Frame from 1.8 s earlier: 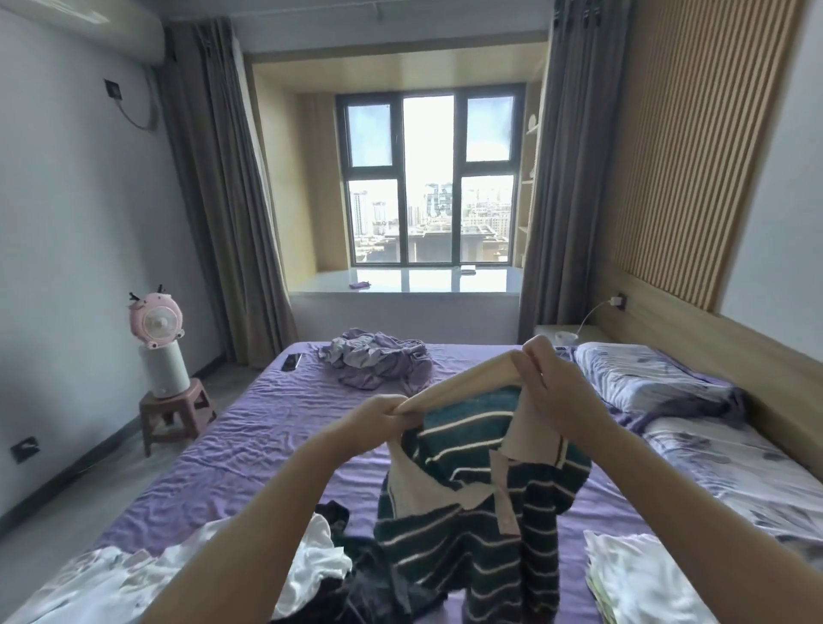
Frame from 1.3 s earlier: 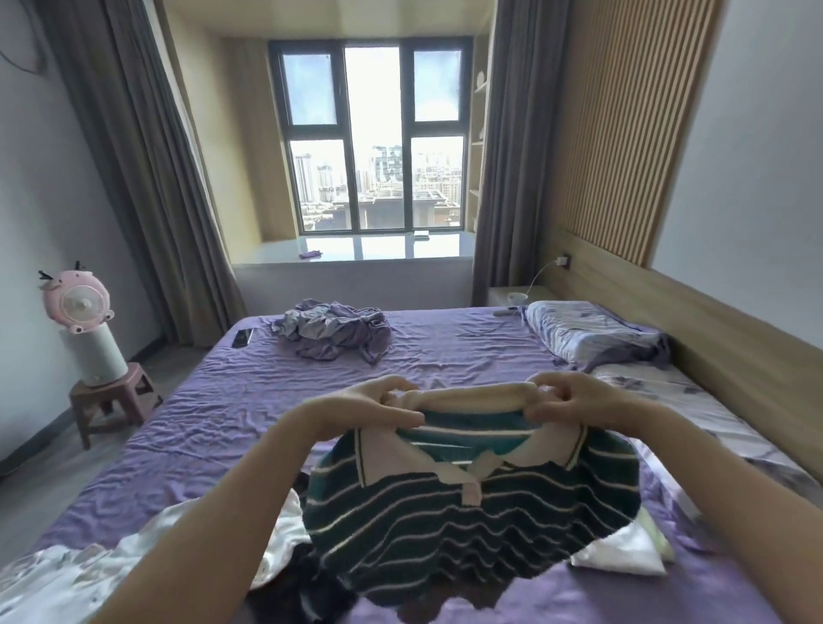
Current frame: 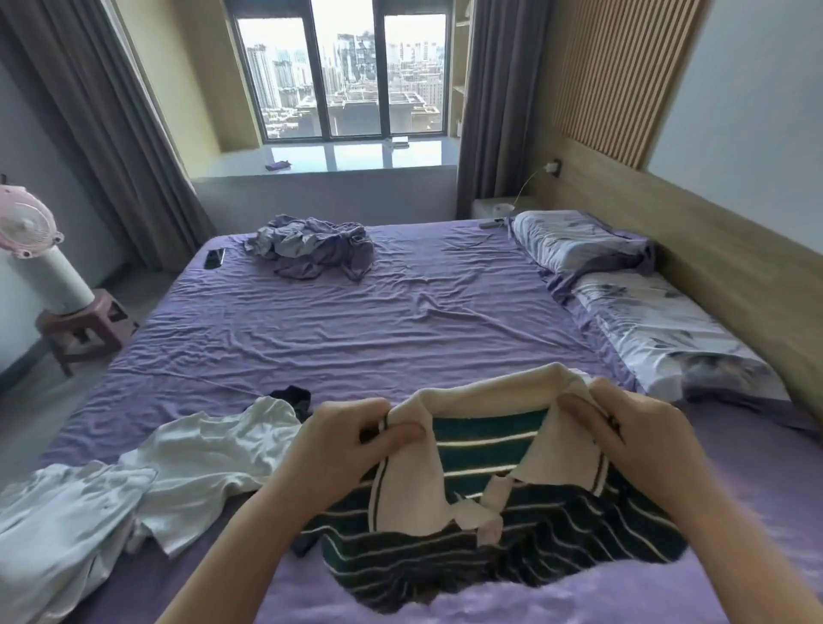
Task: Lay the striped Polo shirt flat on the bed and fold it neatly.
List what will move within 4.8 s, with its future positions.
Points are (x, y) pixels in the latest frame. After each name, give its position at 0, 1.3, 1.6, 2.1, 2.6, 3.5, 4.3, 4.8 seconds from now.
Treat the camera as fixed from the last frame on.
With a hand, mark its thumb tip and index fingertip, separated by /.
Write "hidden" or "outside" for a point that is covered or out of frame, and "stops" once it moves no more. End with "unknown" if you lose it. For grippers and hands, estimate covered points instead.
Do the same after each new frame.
green striped polo shirt: (489, 534) (437, 476) (439, 482) (435, 486) (436, 491) (442, 502) stops
left hand: (418, 428)/(369, 447) (398, 411)/(391, 413) (386, 418)/(378, 420) (385, 429)/(377, 416) (466, 428)/(468, 413) (472, 448)/(465, 423) (437, 535)/(431, 515) outside/(417, 613)
right hand: (571, 404)/(592, 418) (448, 399)/(452, 400) (423, 420)/(420, 411) (417, 413)/(410, 399) (481, 422)/(487, 415) (484, 441)/(486, 433) (480, 519)/(477, 502) outside/(488, 608)

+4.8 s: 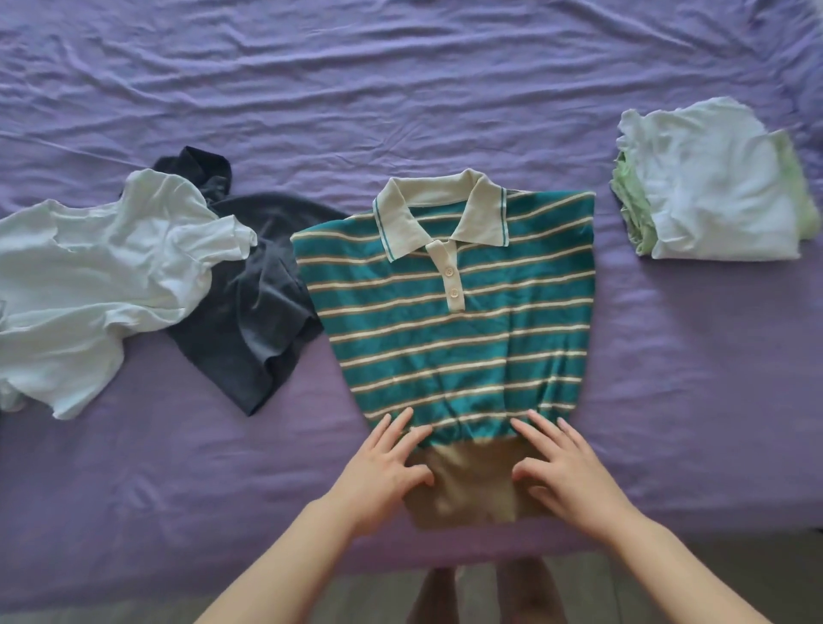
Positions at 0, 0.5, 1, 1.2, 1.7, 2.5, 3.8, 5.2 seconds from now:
green striped polo shirt: (457, 341) (453, 312) (457, 295) (455, 276) (460, 255) (454, 257) (439, 274) (406, 273)
left hand: (392, 506)/(421, 488) (392, 358)/(396, 372) (377, 311)/(377, 318) (374, 247)/(369, 267) (383, 263)/(371, 255) (376, 329)/(339, 308) (497, 367)/(505, 328) (475, 273)/(454, 242)
right hand: (540, 514)/(521, 483) (534, 375)/(526, 366) (558, 307)/(551, 301) (549, 235)/(541, 241) (538, 224)/(541, 217) (500, 310)/(498, 303) (583, 286)/(572, 269) (474, 218)/(462, 193)

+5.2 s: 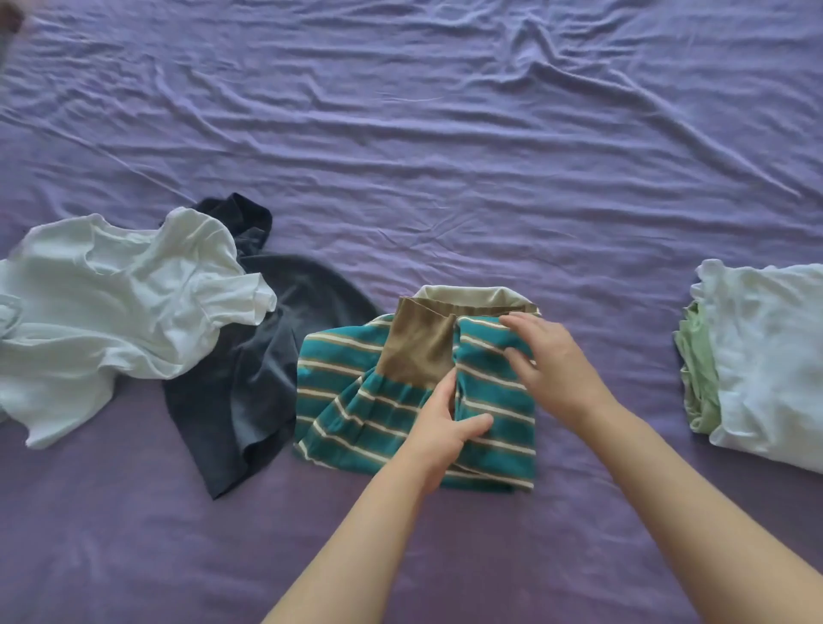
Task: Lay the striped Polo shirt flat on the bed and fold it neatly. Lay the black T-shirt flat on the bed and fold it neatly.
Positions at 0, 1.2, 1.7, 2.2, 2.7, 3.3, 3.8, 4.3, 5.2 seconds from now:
green striped polo shirt: (418, 392) (393, 394) (413, 391) (785, 384) outside (818, 370) stops
black T-shirt: (257, 360) (257, 360) (257, 360) (257, 360) (257, 360) (257, 360) (257, 360) (257, 360) (311, 305)
left hand: (494, 419)/(479, 369) (366, 362)/(321, 372) (376, 333)/(355, 350) (679, 299)/(647, 314) (774, 348)/(778, 290) (811, 378)/(776, 336) (514, 370)/(498, 329) (221, 374)/(215, 342) (66, 171)/(78, 168)
right hand: (508, 351)/(501, 317) (452, 360)/(474, 364) (465, 357)/(466, 360) outside outside outside (594, 401)/(593, 374) (331, 390)/(332, 363) (258, 128)/(275, 148)

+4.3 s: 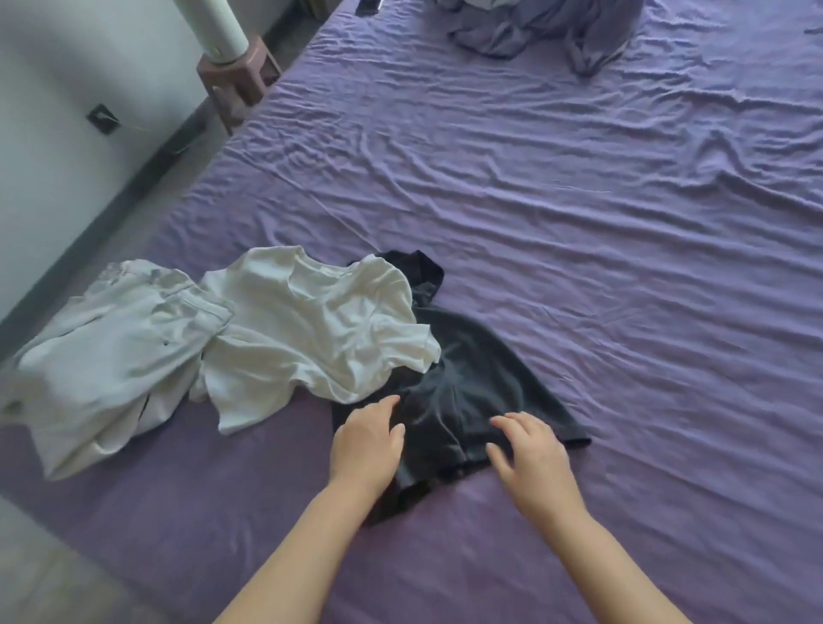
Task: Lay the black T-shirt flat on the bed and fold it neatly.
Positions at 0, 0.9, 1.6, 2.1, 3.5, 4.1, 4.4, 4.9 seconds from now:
black T-shirt: (457, 392) (517, 387) hidden hidden hidden hidden hidden hidden
left hand: (400, 416)/(394, 383) (523, 299)/(538, 301) unknown
right hand: (491, 456)/(495, 429) (662, 285)/(654, 295) unknown

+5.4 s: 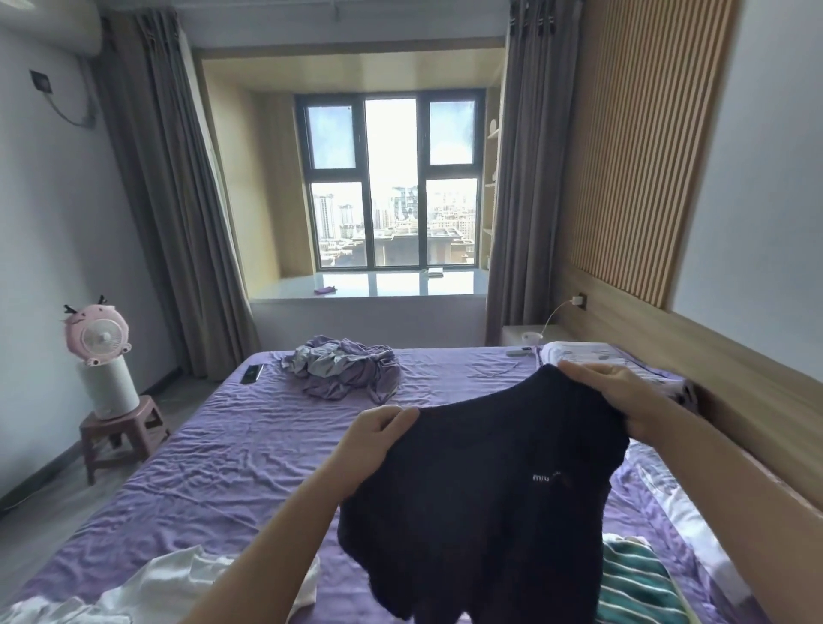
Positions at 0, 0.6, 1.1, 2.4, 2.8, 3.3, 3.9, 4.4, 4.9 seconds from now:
black T-shirt: (486, 508) (459, 563) (455, 607) (389, 618) outside outside outside outside outside
left hand: (418, 409)/(398, 436) (361, 450)/(373, 444) (357, 533)/(346, 546) (340, 546)/(336, 551) outside/(408, 611) outside/(453, 600) outside outside outside/(373, 613)
right hand: (558, 367)/(551, 383) (545, 438)/(538, 438) (529, 500)/(534, 510) (452, 543)/(454, 540) (430, 612)/(440, 590) (469, 587)/(470, 577) (488, 596)/(496, 570) (465, 599)/(453, 588) outside/(414, 614)

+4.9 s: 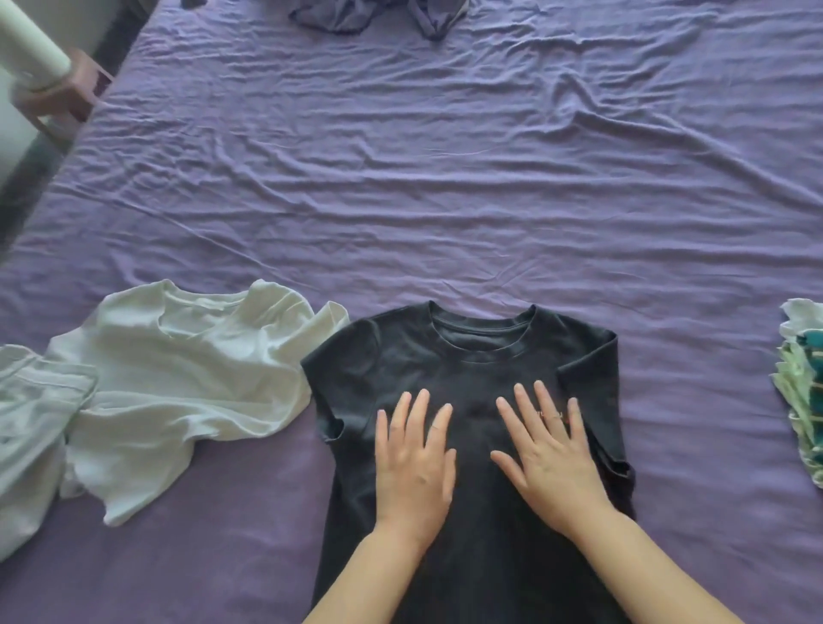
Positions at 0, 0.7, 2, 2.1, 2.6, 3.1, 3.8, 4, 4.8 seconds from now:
black T-shirt: (476, 463) (474, 461) (481, 553) (481, 553) (484, 509) (473, 462) (487, 424) (484, 415) (491, 413)
left hand: (451, 459)/(442, 409) (344, 385)/(317, 365) outside outside (449, 617)/(444, 605) (400, 447)/(401, 441) (418, 345)/(408, 351) (416, 327)/(406, 328) (426, 336)/(417, 308)
right hand: (497, 437)/(509, 406) (391, 429)/(405, 392) outside outside outside/(524, 621) (553, 455)/(547, 448) (543, 347)/(543, 342) (542, 318)/(543, 317) (607, 338)/(619, 331)

